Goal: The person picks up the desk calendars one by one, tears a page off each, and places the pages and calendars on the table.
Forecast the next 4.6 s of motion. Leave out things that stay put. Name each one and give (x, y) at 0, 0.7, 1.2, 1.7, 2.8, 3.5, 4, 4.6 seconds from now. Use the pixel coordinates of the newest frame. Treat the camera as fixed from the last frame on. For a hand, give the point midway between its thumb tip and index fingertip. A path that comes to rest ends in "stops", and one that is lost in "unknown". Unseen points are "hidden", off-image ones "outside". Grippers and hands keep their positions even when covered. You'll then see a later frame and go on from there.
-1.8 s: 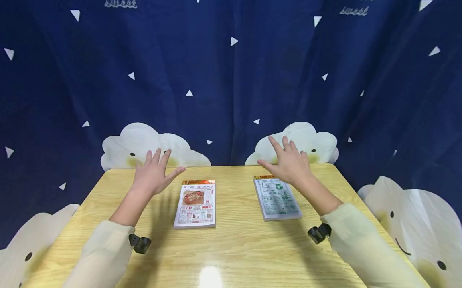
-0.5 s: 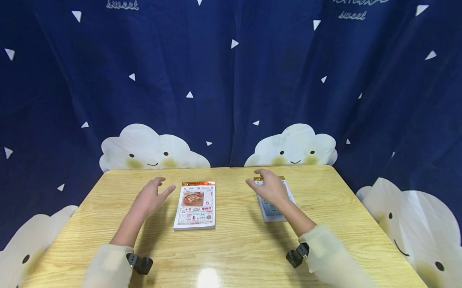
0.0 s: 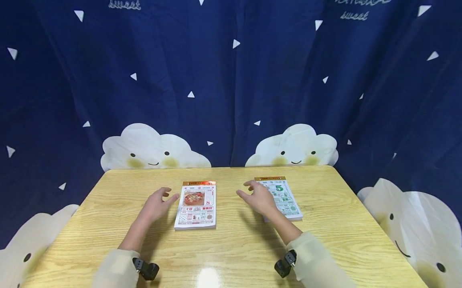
tear-off desk calendar with red and gold binding: (196, 205) (196, 205) (196, 205) (197, 204) (197, 204) (198, 199) (198, 194) (203, 193)
red-printed calendar page with food photo and white back: (196, 206) (196, 206) (196, 206) (197, 205) (197, 205) (198, 199) (198, 196) (203, 194)
left hand: (176, 191) (182, 202) (183, 205) (184, 206) (185, 207) (186, 199) (184, 196) (189, 191)
right hand: (243, 188) (225, 203) (218, 207) (216, 208) (215, 208) (216, 205) (218, 200) (224, 197)

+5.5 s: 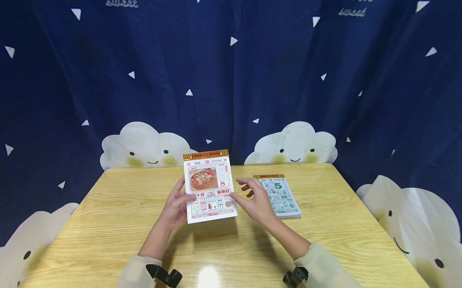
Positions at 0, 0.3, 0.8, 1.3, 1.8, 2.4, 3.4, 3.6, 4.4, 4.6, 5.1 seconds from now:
tear-off desk calendar with red and gold binding: (209, 186) (212, 187) (212, 187) (212, 186) (213, 186) (214, 186) (212, 184) (214, 182) (210, 208) stops
red-printed calendar page with food photo and white back: (209, 189) (212, 190) (212, 190) (212, 187) (213, 187) (214, 187) (210, 184) (212, 183) (209, 181) stops
right hand: (234, 188) (230, 188) (222, 192) (206, 209) (201, 217) (203, 217) (209, 197) (210, 193) stops

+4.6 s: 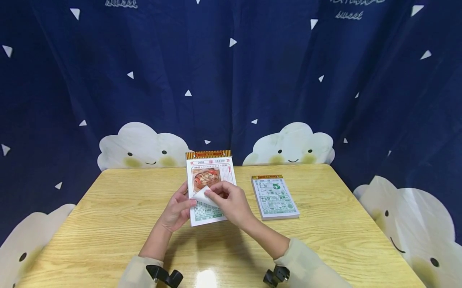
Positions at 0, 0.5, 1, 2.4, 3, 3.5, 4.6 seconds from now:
tear-off desk calendar with red and gold binding: (209, 208) (209, 206) (209, 206) (214, 196) stops
red-printed calendar page with food photo and white back: (209, 181) (208, 179) (207, 179) (222, 168) (228, 161) stops
right hand: (209, 192) (208, 191) (211, 187) (220, 147) (227, 135) (229, 136) (235, 138)

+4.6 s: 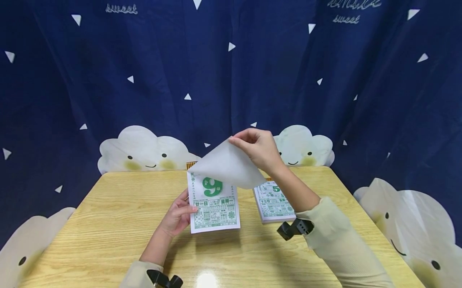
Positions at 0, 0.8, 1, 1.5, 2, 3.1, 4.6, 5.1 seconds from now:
red-printed calendar page with food photo and white back: (227, 166) (229, 168) (230, 168) (232, 166) (233, 166) (234, 165) (238, 163) (239, 164)
right hand: (233, 140) (241, 144) (243, 145) (246, 142) (247, 142) (250, 143) (260, 142) (262, 142)

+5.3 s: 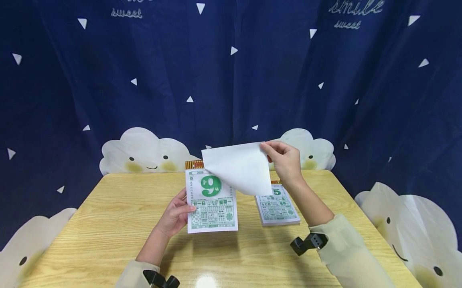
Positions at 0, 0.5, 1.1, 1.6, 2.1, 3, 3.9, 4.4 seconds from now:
red-printed calendar page with food photo and white back: (240, 166) (242, 167) (243, 167) (245, 165) (248, 166) stops
right hand: (263, 145) (266, 146) (268, 146) (272, 146) (277, 146) (280, 148) stops

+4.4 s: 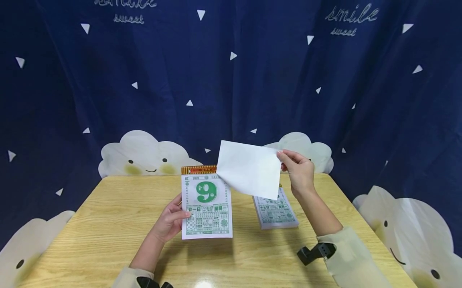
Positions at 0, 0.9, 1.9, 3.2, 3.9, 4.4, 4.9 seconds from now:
red-printed calendar page with food photo and white back: (250, 169) (252, 170) (253, 169) (258, 168) stops
right hand: (281, 152) (282, 154) (286, 155) (291, 156) (293, 157) stops

